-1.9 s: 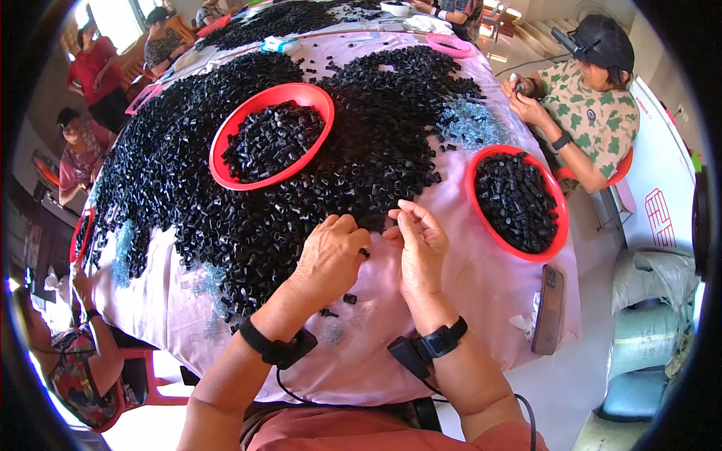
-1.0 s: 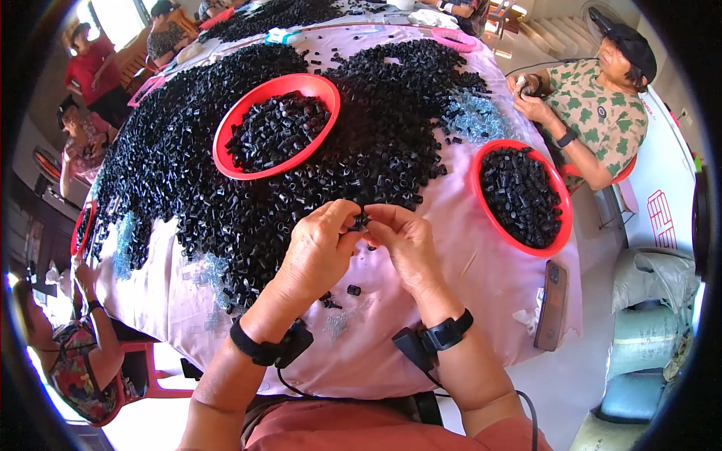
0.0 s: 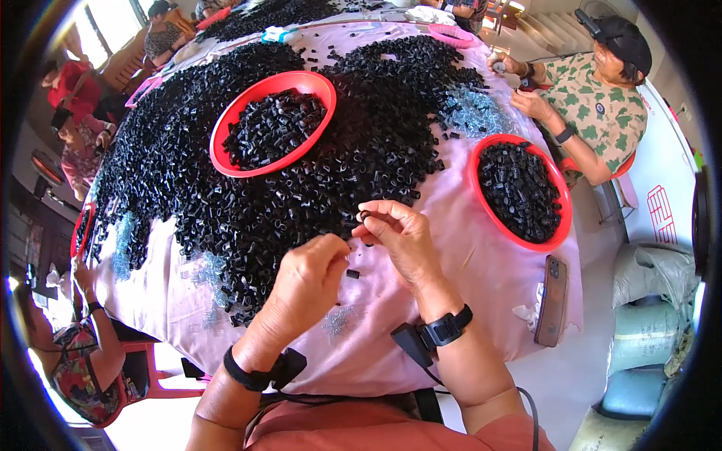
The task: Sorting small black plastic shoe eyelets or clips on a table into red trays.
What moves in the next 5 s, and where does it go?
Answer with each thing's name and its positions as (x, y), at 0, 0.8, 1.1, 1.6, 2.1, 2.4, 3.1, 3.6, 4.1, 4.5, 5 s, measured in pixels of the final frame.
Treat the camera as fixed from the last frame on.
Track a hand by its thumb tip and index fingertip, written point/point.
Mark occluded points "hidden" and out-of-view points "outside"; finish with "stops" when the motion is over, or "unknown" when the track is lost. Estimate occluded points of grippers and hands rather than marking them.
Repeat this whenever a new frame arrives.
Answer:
small black plastic clip: (364, 215) (348, 230) (349, 228) (366, 213) (373, 209) (380, 205) (374, 207) (357, 216) (359, 215) (357, 222) (357, 228)
left hand: (343, 260)/(343, 255) (341, 226)/(351, 205) (342, 227)/(354, 203) (343, 262)/(350, 258) (353, 269)/(358, 261) (365, 248)/(368, 244) (357, 252)/(364, 245) (344, 215)/(349, 207) (350, 214)/(357, 208) (358, 233)/(364, 211) (362, 240)/(361, 209)
right hand: (366, 217)/(361, 205) (350, 234)/(350, 216) (351, 231)/(351, 211) (368, 216)/(364, 201) (371, 211)/(370, 200) (378, 206)/(379, 195) (373, 212)/(375, 197) (355, 228)/(358, 207) (356, 224)/(359, 202) (358, 222)/(358, 200) (363, 220)/(363, 194)

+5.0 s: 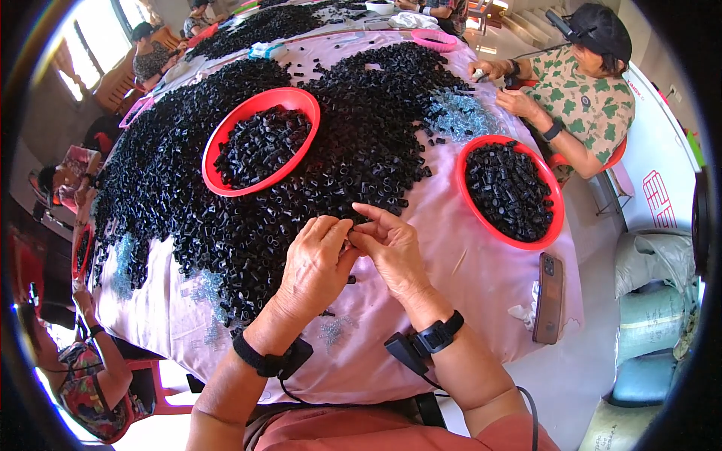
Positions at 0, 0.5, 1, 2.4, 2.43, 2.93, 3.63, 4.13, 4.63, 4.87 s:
small black plastic clip: (347, 240) (347, 229) (346, 237) (350, 259) (348, 259) hidden hidden hidden hidden hidden
small black plastic clip: hidden hidden hidden hidden hidden hidden hidden (337, 238) (361, 231) (358, 233)
left hand: (353, 251)/(350, 221) (348, 247)/(344, 219) (349, 253)/(345, 229) (354, 273)/(356, 250) (350, 271)/(352, 249) (310, 222)/(313, 210) (329, 242)/(333, 230) (332, 245)/(336, 232) (330, 276)/(333, 274) (327, 309)/(330, 307)
right hand: (353, 231)/(353, 205) (352, 233)/(349, 213) (349, 241)/(345, 219) (366, 222)/(360, 209) (366, 222)/(361, 209) (370, 220)/(364, 208) (364, 227)/(355, 220) (351, 234)/(343, 227) stops

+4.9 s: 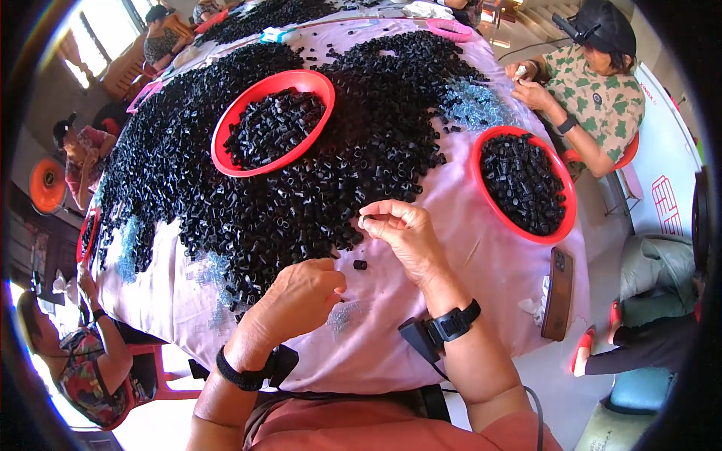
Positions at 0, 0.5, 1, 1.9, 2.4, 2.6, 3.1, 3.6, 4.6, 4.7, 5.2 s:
small black plastic clip: (370, 218) (376, 206) (371, 212) (352, 223) (351, 221) (351, 220) (352, 222) (350, 223) (349, 227) stops
left hand: (336, 295)/(338, 293) (330, 289)/(334, 288) (335, 256)/(337, 252) (339, 228)/(340, 218) (337, 231)/(339, 222) (337, 225)/(339, 219) (344, 218)/(348, 212) (338, 216)/(343, 209) (338, 222)/(340, 221) (336, 221)/(338, 221) (334, 219)/(334, 218)
right hand: (363, 224)/(360, 210) (376, 207)/(376, 196) (372, 213)/(367, 205) (356, 223)/(354, 220) (356, 220)/(354, 218) (356, 221)/(353, 217) (354, 223)/(351, 220) (353, 224)/(350, 222) (353, 228)/(343, 224) stops

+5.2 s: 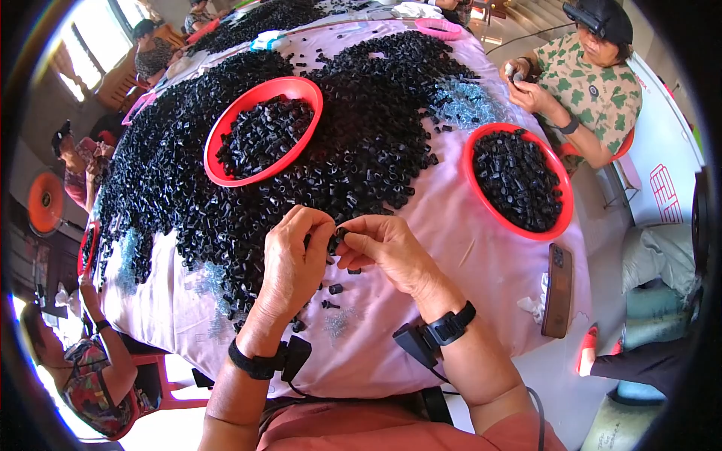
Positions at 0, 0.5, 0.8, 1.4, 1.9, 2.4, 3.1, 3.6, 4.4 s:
small black plastic clip: (340, 233) (344, 232) (342, 234) (340, 232) (346, 226) (352, 215) (348, 224) (366, 206) (372, 202)
left hand: (326, 226)/(326, 224) (332, 226)/(335, 225) (332, 231)/(338, 223) (328, 231)/(333, 224) (336, 235)/(339, 223) (327, 278)/(328, 276) (334, 280)/(333, 267) (336, 267)/(341, 260) (329, 246)/(336, 231)
right hand: (345, 233)/(336, 233) (345, 231)/(336, 231) (343, 236)/(334, 234) (341, 237)/(336, 230) (344, 229)/(339, 227) (355, 218)/(349, 210) (350, 228)/(346, 221) (368, 209)/(365, 201) (373, 204)/(371, 197)

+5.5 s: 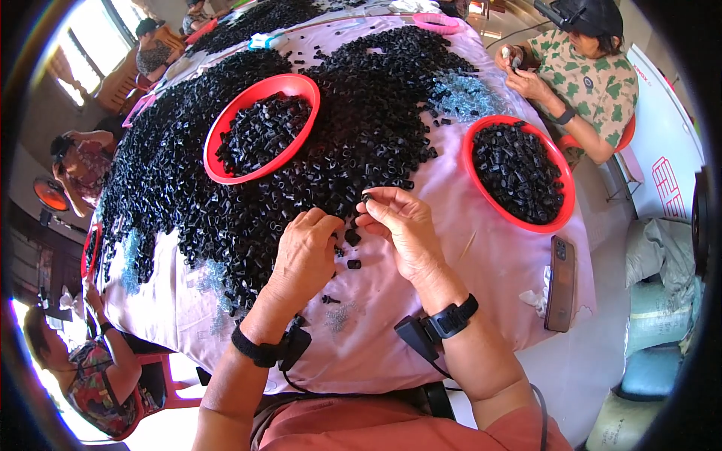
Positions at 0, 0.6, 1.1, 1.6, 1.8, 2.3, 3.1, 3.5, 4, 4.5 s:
small black plastic clip: (367, 198) (367, 199) (367, 197) (372, 193) (371, 193) (346, 213) (346, 215) (346, 214) (346, 222) (347, 224)
small black plastic piece: hidden (361, 246) (361, 246) (386, 279) hidden hidden hidden hidden hidden hidden
left hand: (328, 240)/(340, 227) (342, 241)/(350, 235) (350, 245)/(358, 236) (382, 283)/(387, 274) (351, 242)/(355, 234) (331, 213)/(335, 203) (334, 216)/(339, 206) (334, 217)/(338, 208) (339, 226)/(343, 214) (353, 241)/(346, 209)
right hand: (368, 201)/(365, 193) (368, 201)/(366, 193) (369, 201)/(367, 192) (372, 198)/(370, 188) (374, 195)/(372, 189) (354, 216)/(350, 209) (348, 221)/(345, 213) (347, 219)/(343, 212) (346, 220)/(340, 220) (350, 218)/(345, 221)

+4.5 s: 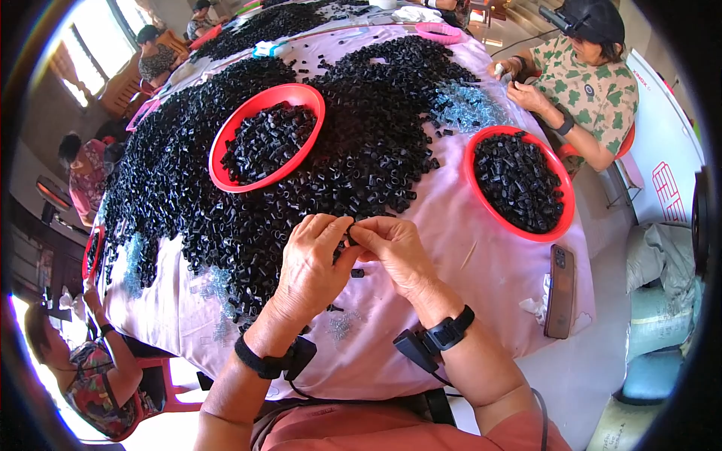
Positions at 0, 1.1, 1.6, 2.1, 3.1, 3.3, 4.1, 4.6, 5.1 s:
small black plastic clip: hidden hidden hidden (364, 235) (355, 220) (355, 223) (370, 213) (348, 242) (349, 239)
left hand: (356, 251)/(349, 219) (354, 252)/(351, 232) (298, 197)/(294, 179) (358, 243)/(359, 232) (351, 228)/(352, 214) (353, 232)/(352, 217) (353, 308)/(359, 304) (330, 245)/(334, 239) (339, 242)/(348, 230)
right hand: (353, 228)/(348, 231) (351, 227)/(348, 241) (421, 190)/(407, 200) (402, 196)/(391, 202) (380, 206)/(374, 209) (361, 221)/(360, 219) (373, 214)/(369, 204) (352, 242)/(346, 234) (350, 242)/(346, 229)

